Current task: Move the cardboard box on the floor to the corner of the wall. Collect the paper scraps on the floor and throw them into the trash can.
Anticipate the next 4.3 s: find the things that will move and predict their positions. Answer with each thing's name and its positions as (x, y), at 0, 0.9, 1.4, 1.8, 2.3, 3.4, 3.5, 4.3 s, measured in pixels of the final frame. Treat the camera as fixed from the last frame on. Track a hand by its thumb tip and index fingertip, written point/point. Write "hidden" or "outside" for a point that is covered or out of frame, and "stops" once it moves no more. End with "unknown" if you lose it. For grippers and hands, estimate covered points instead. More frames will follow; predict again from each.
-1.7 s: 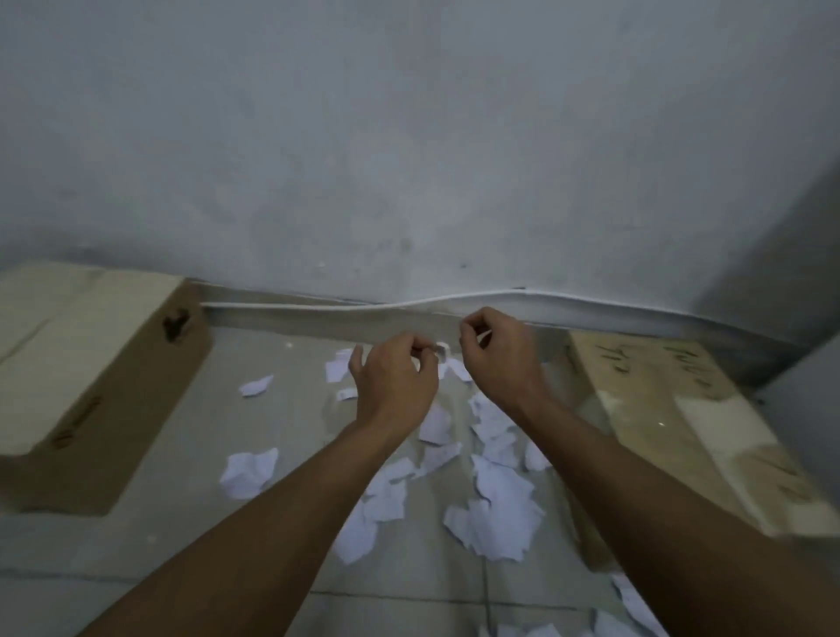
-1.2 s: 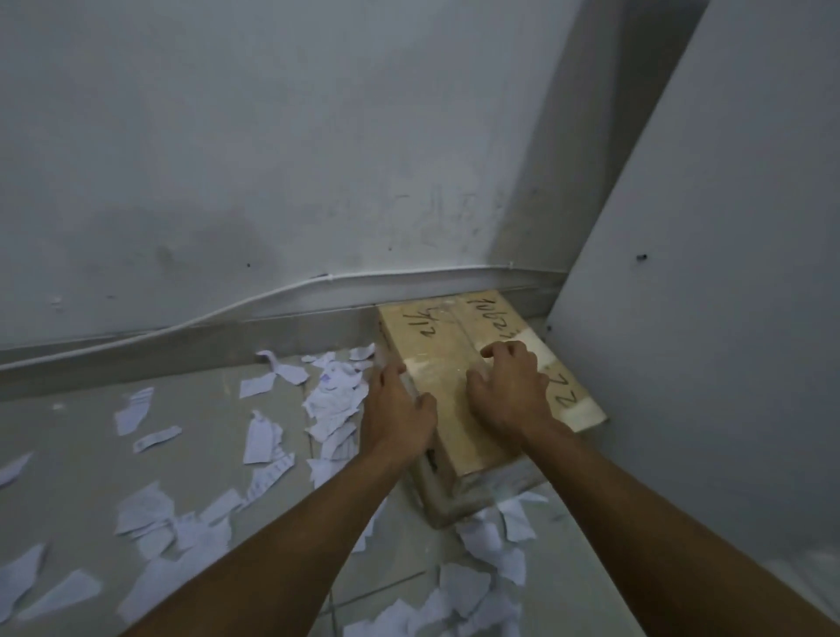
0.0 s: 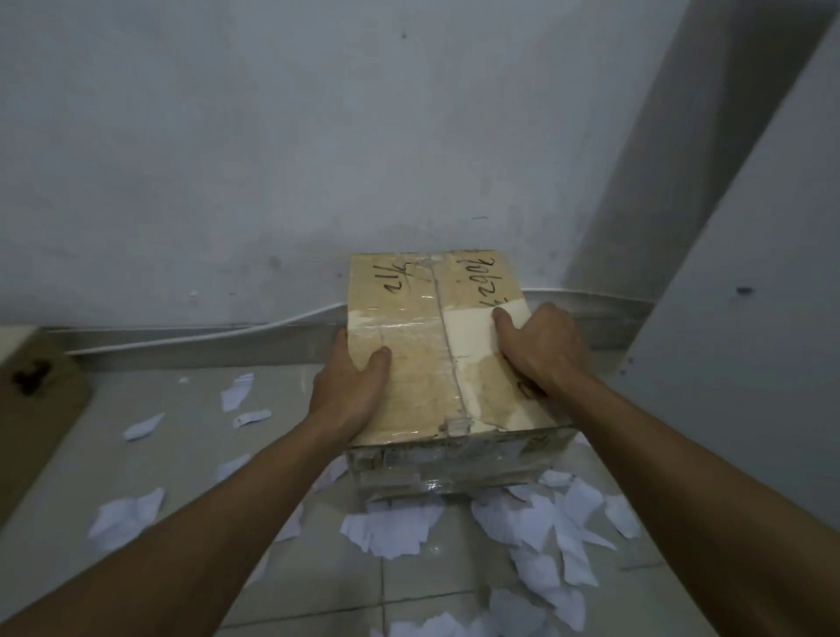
taped cardboard box with handwriting: (449, 368) (64, 358) outside outside outside outside outside outside
left hand: (381, 340)/(366, 327) outside outside outside outside outside outside (135, 480)/(134, 469)
right hand: (498, 303)/(531, 320) (89, 252)/(136, 267) outside outside outside outside outside (193, 438)/(197, 422)

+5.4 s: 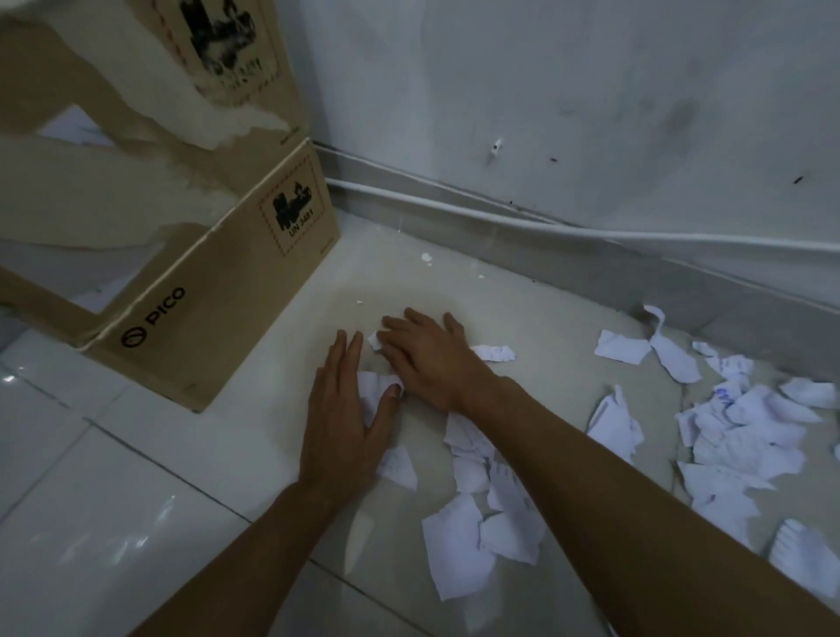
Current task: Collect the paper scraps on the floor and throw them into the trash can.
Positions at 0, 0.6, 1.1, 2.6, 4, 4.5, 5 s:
bunch of white paper scraps: (440, 440) (530, 542) (603, 493) (515, 464) hidden hidden hidden
left hand: (391, 384)/(355, 334) (510, 476)/(469, 402) (589, 491)/(547, 404) (527, 438)/(514, 462) unknown
right hand: (387, 344)/(376, 332) (494, 428)/(477, 412) (627, 365)/(623, 364) (505, 455)/(508, 448) unknown

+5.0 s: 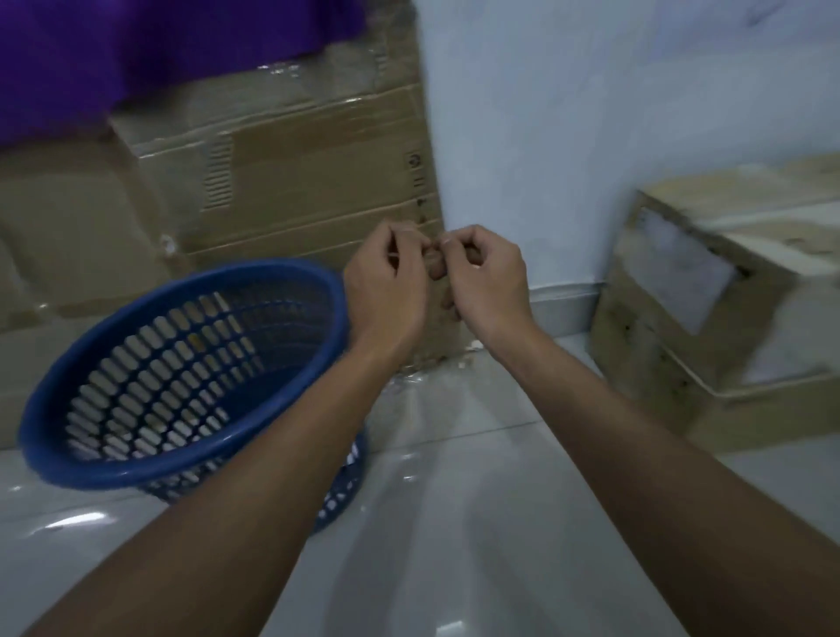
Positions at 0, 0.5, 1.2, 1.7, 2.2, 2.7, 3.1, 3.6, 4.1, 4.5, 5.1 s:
bunch of white paper scraps: hidden hidden outside outside outside outside outside outside outside outside (600, 275)
left hand: (403, 230)/(427, 246) (753, 430)/(752, 459) outside outside outside outside outside outside outside outside (630, 210)/(623, 225)
right hand: (447, 237)/(437, 254) outside/(832, 456) outside outside outside outside outside outside outside outside (633, 225)/(638, 254)

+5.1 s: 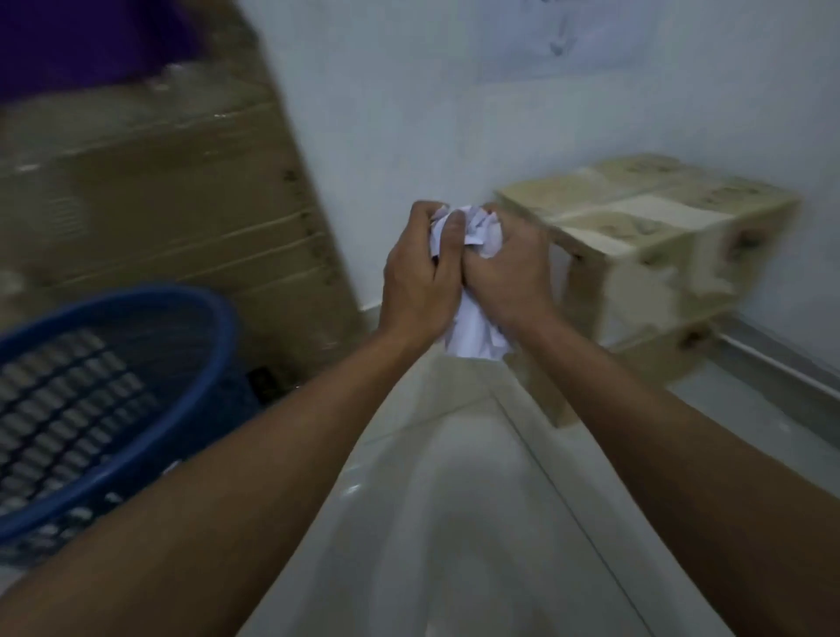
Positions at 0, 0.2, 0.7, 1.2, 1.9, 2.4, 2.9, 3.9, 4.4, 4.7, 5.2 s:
bunch of white paper scraps: (469, 269) (330, 233) (119, 347) (219, 476) stops
left hand: (455, 213)/(454, 226) (258, 166)/(273, 182) outside (108, 242)/(133, 253) (606, 367)/(609, 374) outside outside outside outside outside outside
right hand: (464, 225)/(471, 250) (265, 172)/(280, 196) outside (156, 237)/(175, 271) (679, 339)/(672, 352) outside outside outside outside outside outside

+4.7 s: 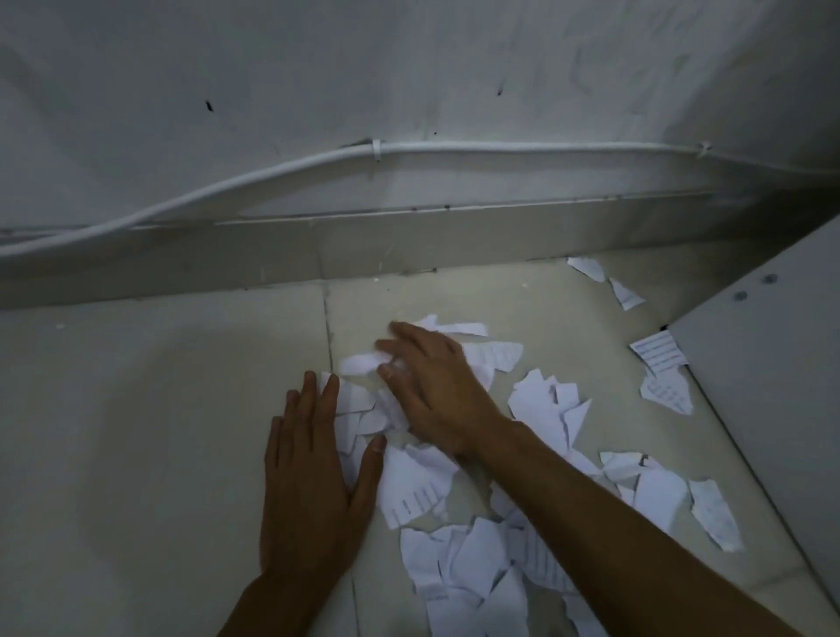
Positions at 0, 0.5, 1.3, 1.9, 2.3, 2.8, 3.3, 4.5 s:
bunch of white paper scraps: (407, 433) (382, 482) (344, 574) (394, 533) (386, 539) (379, 524) (366, 466) hidden
left hand: (370, 440)/(330, 380) (341, 438)/(324, 390) (319, 621)/(290, 513) (371, 558)/(338, 476) (373, 561)/(363, 502) (359, 554)/(344, 490) (351, 480)/(356, 469) unknown
right hand: (386, 364)/(380, 339) (356, 437)/(350, 391) (345, 611)/(355, 501) (380, 606)/(407, 465) (337, 588)/(351, 466) (346, 553)/(355, 512) (358, 499)/(359, 472) unknown

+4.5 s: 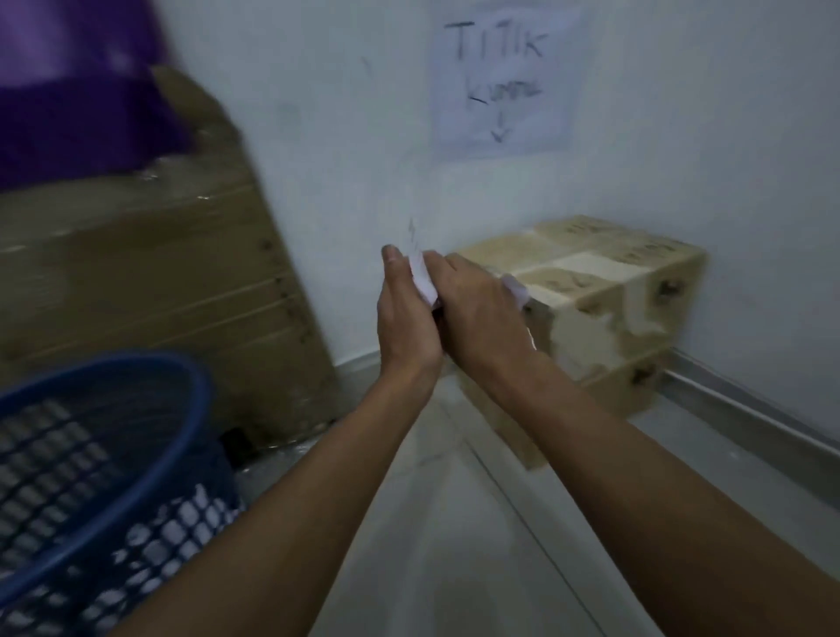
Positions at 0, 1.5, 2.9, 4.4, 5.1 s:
bunch of white paper scraps: (427, 282) (126, 576) hidden hidden hidden
left hand: (395, 245)/(441, 250) (87, 344)/(115, 337) outside outside outside
right hand: (432, 294)/(427, 288) (139, 380)/(142, 392) outside outside outside

